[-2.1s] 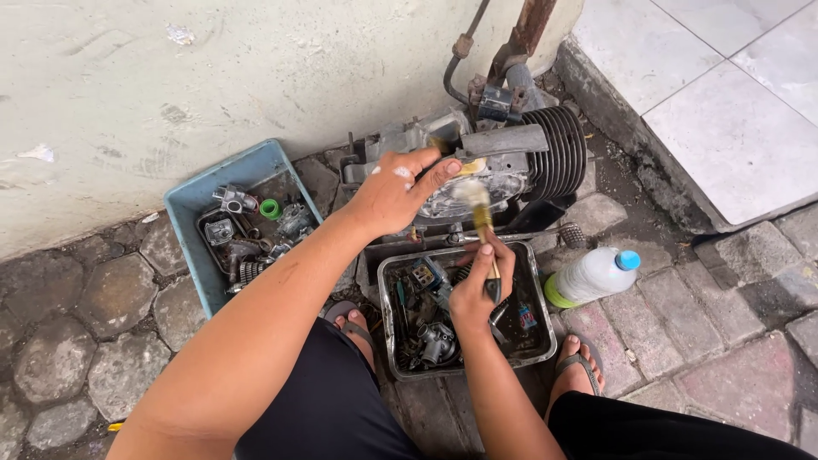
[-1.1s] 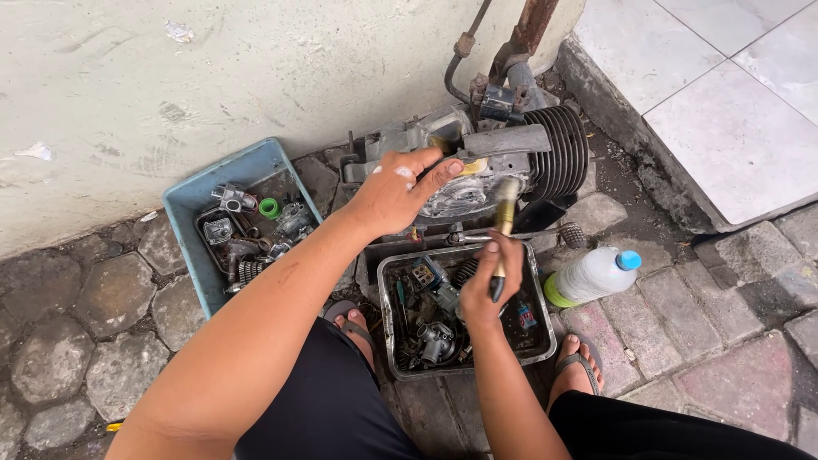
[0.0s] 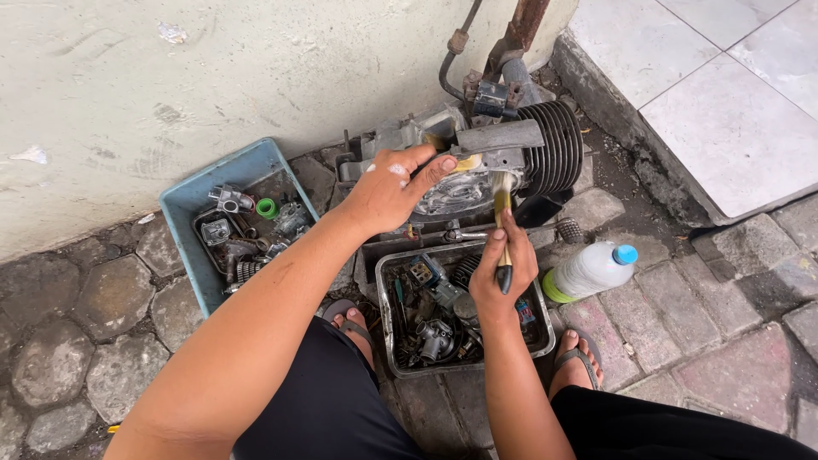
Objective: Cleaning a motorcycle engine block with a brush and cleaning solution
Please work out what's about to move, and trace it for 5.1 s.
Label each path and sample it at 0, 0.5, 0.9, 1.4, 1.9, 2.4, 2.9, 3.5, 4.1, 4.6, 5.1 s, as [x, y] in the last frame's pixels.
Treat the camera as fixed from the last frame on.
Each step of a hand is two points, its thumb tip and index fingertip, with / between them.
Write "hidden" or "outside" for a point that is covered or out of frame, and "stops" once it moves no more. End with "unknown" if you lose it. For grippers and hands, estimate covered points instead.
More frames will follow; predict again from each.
paintbrush with wooden black-tipped handle: [504, 230] [487, 236] [496, 230] [496, 231] [455, 238] [470, 232] [454, 246] [452, 239] [479, 235] [461, 242] [492, 230]
left hand: [446, 157]/[426, 186] [445, 155]/[432, 181] [447, 159]/[434, 184] [448, 154]/[426, 187] [449, 157]/[425, 187] [448, 155]/[424, 188] [450, 155]/[423, 187] [448, 155]/[426, 185] [449, 153]/[425, 186] [447, 152]/[425, 186] [445, 155]/[441, 170]
right hand: [505, 230]/[505, 208] [487, 241]/[485, 230] [493, 240]/[492, 231] [500, 233]/[497, 222] [457, 234]/[441, 230] [466, 232]/[457, 227] [462, 241]/[445, 233] [453, 236]/[445, 240] [481, 229]/[470, 228] [462, 248]/[454, 247] [493, 235]/[490, 216]

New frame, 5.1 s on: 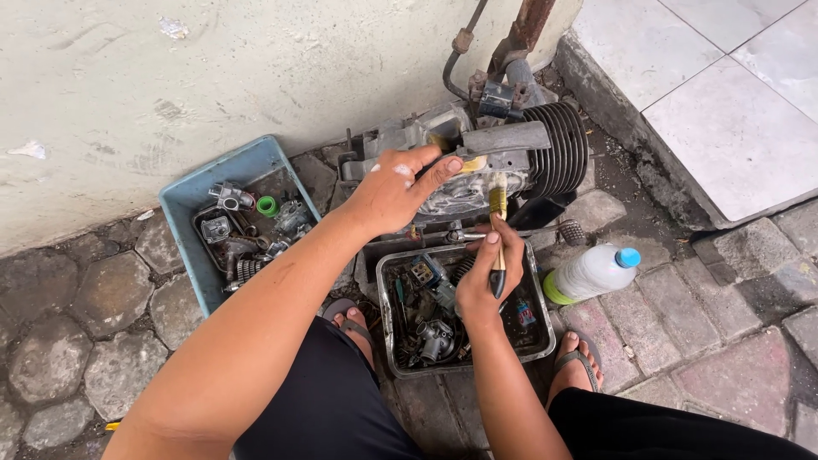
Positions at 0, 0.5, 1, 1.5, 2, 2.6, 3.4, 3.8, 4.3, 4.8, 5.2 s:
paintbrush with wooden black-tipped handle: [497, 234] [491, 232] [455, 238] [453, 237] [465, 232] [510, 233] [533, 234] [502, 232] [488, 231] [495, 234] [509, 232]
left hand: [452, 157]/[447, 172] [454, 161]/[440, 187] [455, 161]/[447, 174] [453, 159]/[441, 174] [450, 160]/[440, 182] [456, 160]/[439, 187] [454, 157]/[431, 190] [452, 157]/[430, 189] [454, 157]/[433, 188] stops
right hand: [498, 239]/[495, 219] [497, 237]/[488, 223] [453, 242]/[439, 229] [443, 240]/[432, 235] [463, 234]/[449, 228] [513, 229]/[503, 217] [537, 239]/[537, 234] [500, 237]/[495, 237] [496, 236]/[484, 240] [488, 235]/[485, 238] [512, 226]/[505, 229]

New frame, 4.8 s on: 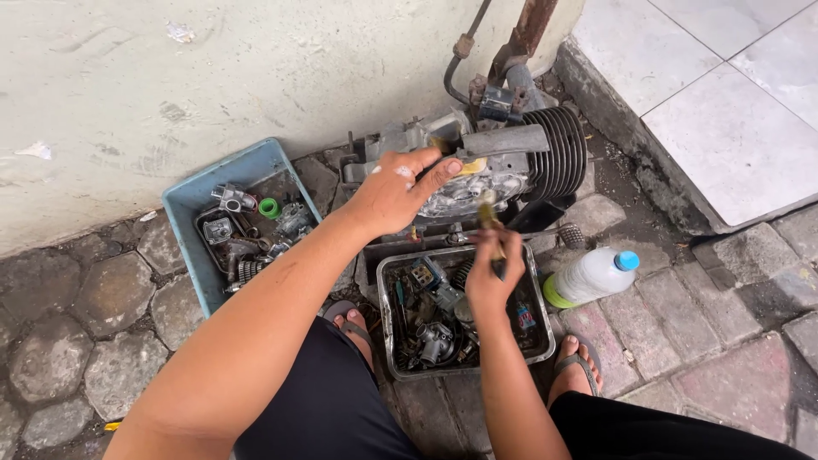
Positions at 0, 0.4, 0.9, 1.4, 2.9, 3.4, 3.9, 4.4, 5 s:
paintbrush with wooden black-tipped handle: [492, 230] [506, 228] [510, 229] [517, 228] [500, 230] [468, 233] [489, 232] [514, 222] [486, 233]
right hand: [486, 231]/[482, 234] [509, 222]/[502, 225] [513, 226]/[505, 219] [526, 228]/[518, 226] [504, 234]/[497, 225] [465, 233]/[456, 232] [490, 236]/[486, 225] [515, 226]/[519, 213] [484, 235]/[481, 229]

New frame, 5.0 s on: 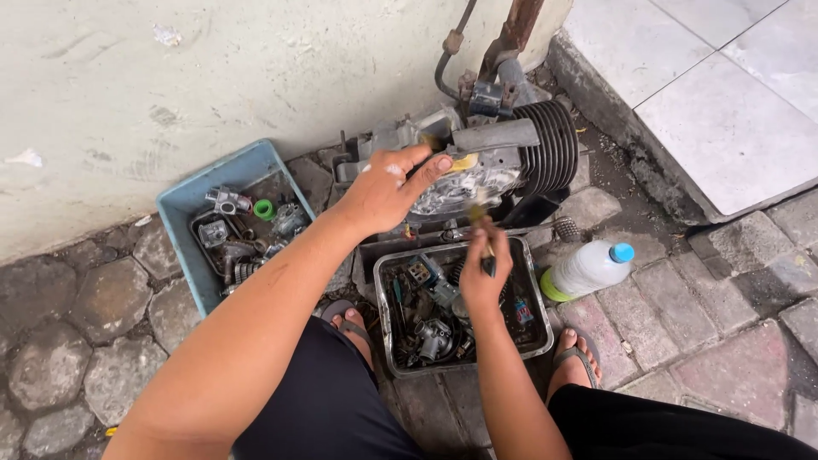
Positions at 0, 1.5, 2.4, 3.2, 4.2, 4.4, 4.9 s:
paintbrush with wooden black-tipped handle: [482, 231] [444, 237] [446, 240] [458, 245] [482, 232] [486, 231] [512, 229]
right hand: [480, 233]/[476, 228] [439, 229]/[429, 234] [451, 239]/[441, 236] [458, 242]/[451, 241] [483, 230]/[474, 232] [500, 229]/[486, 225] [516, 217]/[506, 212]

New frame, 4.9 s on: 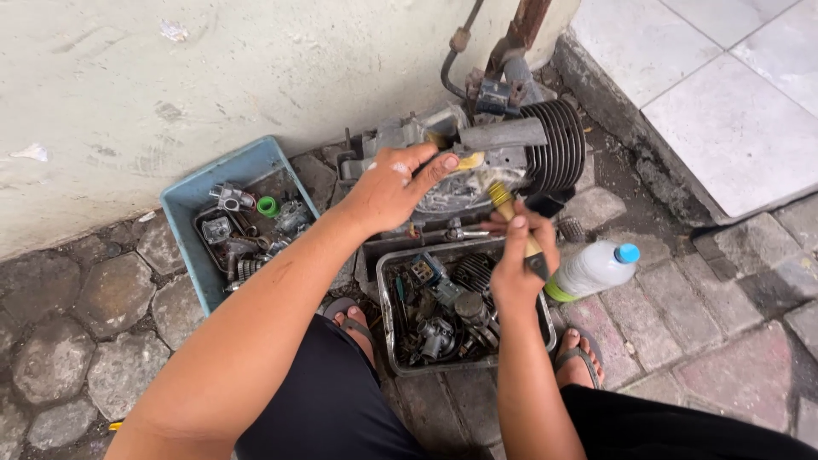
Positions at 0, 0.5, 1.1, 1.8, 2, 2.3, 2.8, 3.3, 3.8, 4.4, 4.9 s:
paintbrush with wooden black-tipped handle: [518, 230] [484, 234] [445, 237] [458, 236] [436, 245] [460, 238] [475, 239] [465, 236] [504, 231] [508, 229] [489, 230]
right hand: [522, 218]/[511, 212] [482, 237]/[480, 227] [443, 231]/[436, 225] [460, 230]/[450, 225] [432, 240]/[425, 238] [458, 233]/[449, 230] [479, 238]/[473, 235] [462, 229]/[455, 224] [507, 231]/[501, 221] [513, 233]/[507, 218] [491, 235]/[489, 220]

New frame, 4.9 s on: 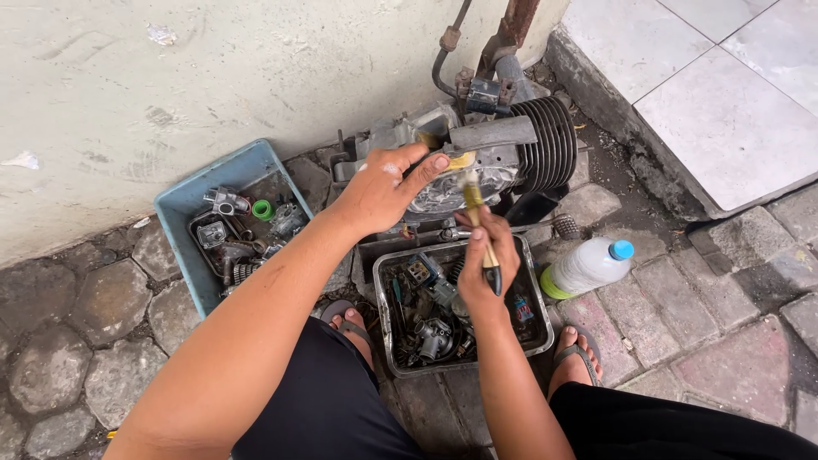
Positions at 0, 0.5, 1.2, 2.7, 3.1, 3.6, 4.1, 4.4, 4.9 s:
paintbrush with wooden black-tipped handle: [482, 230] [495, 227] [505, 229] [480, 228] [490, 234] [494, 232] [498, 221] [502, 222] [497, 230]
right hand: [483, 235]/[481, 220] [496, 227]/[498, 208] [504, 234]/[507, 224] [484, 221]/[471, 217] [493, 237]/[490, 220] [499, 234]/[493, 218] [503, 216]/[497, 205] [504, 222]/[501, 208] [496, 235]/[502, 215]

